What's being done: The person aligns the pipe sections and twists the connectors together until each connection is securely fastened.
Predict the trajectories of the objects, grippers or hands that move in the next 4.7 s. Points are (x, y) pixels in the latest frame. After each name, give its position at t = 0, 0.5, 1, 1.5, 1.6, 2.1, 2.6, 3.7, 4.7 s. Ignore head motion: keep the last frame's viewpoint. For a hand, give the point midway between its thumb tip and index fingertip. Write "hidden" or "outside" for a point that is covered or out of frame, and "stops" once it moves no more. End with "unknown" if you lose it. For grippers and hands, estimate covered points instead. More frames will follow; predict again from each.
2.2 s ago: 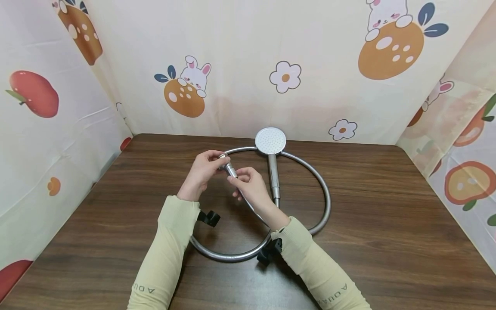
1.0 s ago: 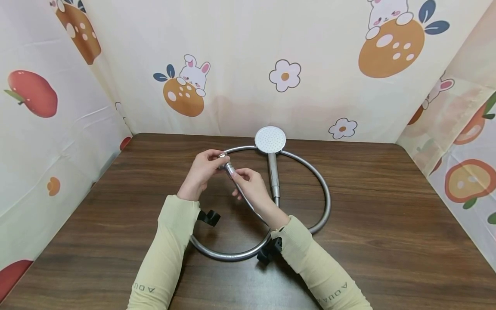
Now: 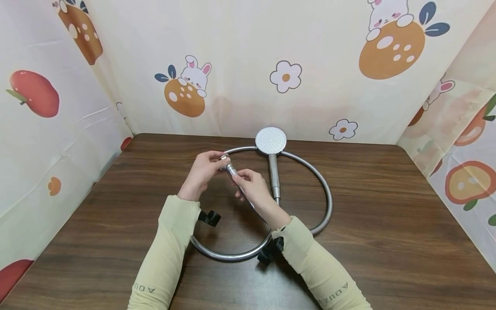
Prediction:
chrome elbow valve fitting: (225, 161) (224, 161) (223, 163) (222, 164) (219, 164) (218, 164) (219, 164) (217, 170) (217, 171)
left hand: (227, 157) (227, 157) (222, 158) (221, 158) (219, 158) (216, 160) (214, 161) (213, 165) (214, 168)
right hand: (232, 177) (231, 176) (233, 181) (234, 187) (235, 190) (234, 191) (233, 191) (232, 194) (232, 195)

